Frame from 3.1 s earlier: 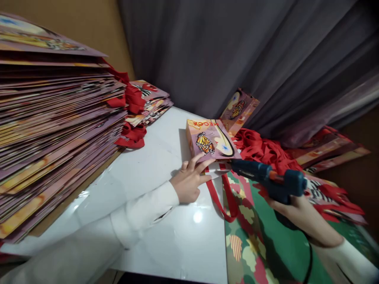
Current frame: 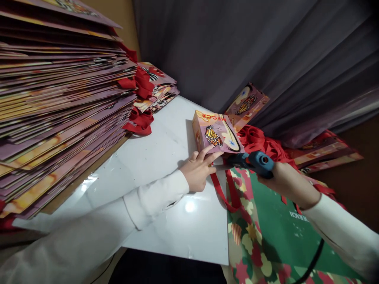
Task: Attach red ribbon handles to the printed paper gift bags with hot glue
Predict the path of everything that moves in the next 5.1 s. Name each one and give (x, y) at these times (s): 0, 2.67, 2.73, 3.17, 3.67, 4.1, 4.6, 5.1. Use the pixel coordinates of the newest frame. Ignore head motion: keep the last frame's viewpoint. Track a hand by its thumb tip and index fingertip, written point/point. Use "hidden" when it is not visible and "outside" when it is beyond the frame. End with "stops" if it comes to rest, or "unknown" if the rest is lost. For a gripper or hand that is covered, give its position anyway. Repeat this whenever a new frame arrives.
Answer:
blue hot glue gun: (253, 163) hidden hidden (303, 223) stops
butterfly gift bag with red handle: (217, 135) (226, 138) (227, 138) stops
left hand: (203, 180)/(215, 172) (212, 170)/(216, 169) (212, 169)/(217, 169) (209, 170)/(218, 168) (210, 168)/(217, 167) (212, 162)/(213, 161) stops

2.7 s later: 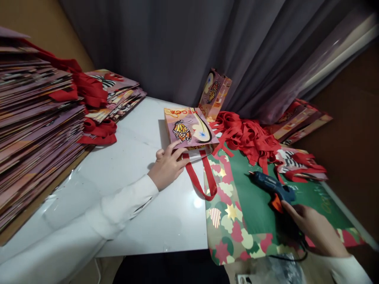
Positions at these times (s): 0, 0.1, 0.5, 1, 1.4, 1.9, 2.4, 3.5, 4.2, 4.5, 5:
butterfly gift bag with red handle: (188, 130) (189, 129) (190, 129) (190, 129) (190, 130) (193, 129) (192, 130) (194, 132) (201, 137) stops
left hand: (184, 164)/(190, 162) (184, 164)/(190, 162) (182, 165)/(191, 161) (182, 163)/(189, 160) (181, 157)/(184, 155) (180, 156)/(186, 156) (180, 158)/(186, 157) (184, 161)/(192, 157) (296, 271)/outside (293, 221)/(300, 243) (313, 241)/(365, 277)

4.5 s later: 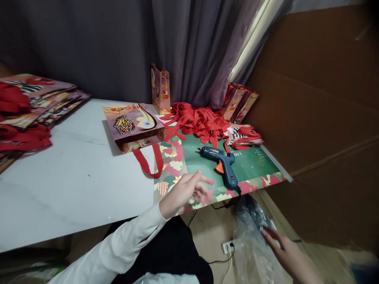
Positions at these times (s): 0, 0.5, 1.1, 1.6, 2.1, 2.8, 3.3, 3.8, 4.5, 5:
left hand: (204, 170)/(213, 185) (200, 174)/(234, 187) (198, 175)/(207, 166) (179, 174)/(189, 171) (143, 163)/(158, 160) (158, 163)/(179, 167) (118, 146)/(139, 145) (156, 159)/(176, 159) (125, 158)/(135, 163) (92, 147)/(102, 143)
right hand: (258, 228)/(257, 226) (226, 204)/(236, 179) (231, 180)/(217, 169) (217, 185)/(214, 188) unknown

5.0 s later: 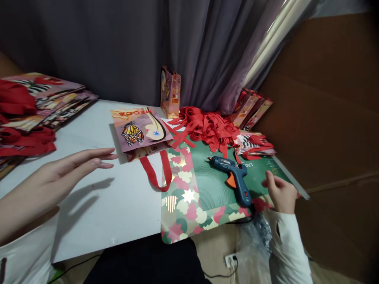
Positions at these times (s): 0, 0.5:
left hand: (101, 161)/(111, 153) (160, 164)/(158, 152)
right hand: (263, 173)/(262, 181) (199, 158)/(187, 156)

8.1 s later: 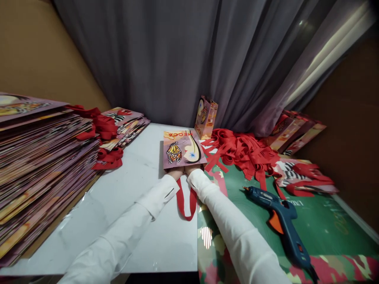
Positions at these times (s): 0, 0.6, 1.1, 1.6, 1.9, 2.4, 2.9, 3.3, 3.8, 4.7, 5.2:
butterfly gift bag with red handle: hidden hidden hidden (183, 152) (183, 152) (185, 153) (182, 153) (181, 156) (179, 160) (184, 160) (184, 161)

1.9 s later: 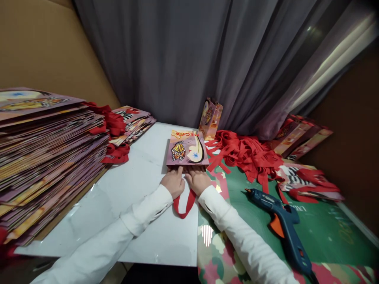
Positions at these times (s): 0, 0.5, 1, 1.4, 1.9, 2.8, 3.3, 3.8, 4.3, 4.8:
butterfly gift bag with red handle: (187, 151) (189, 152) (186, 151) (186, 154) (184, 157) (188, 157) (188, 158) (182, 156) (187, 156) (182, 154)
left hand: (181, 179)/(182, 170) (175, 178)/(175, 174) (171, 165)/(177, 161) (175, 168)/(178, 165) (183, 178)/(185, 175) (167, 169)/(175, 167) (167, 170)/(174, 171) (180, 176)/(185, 174) (173, 170)/(177, 171) (169, 166)/(175, 166)
right hand: (187, 175)/(189, 173) (194, 173)/(198, 176) (204, 166)/(200, 162) (200, 168)/(195, 166) (192, 173)/(190, 174) (207, 170)/(202, 169) (212, 170)/(204, 168) (190, 179)/(187, 174) (204, 173)/(199, 170) (217, 175)/(211, 165)

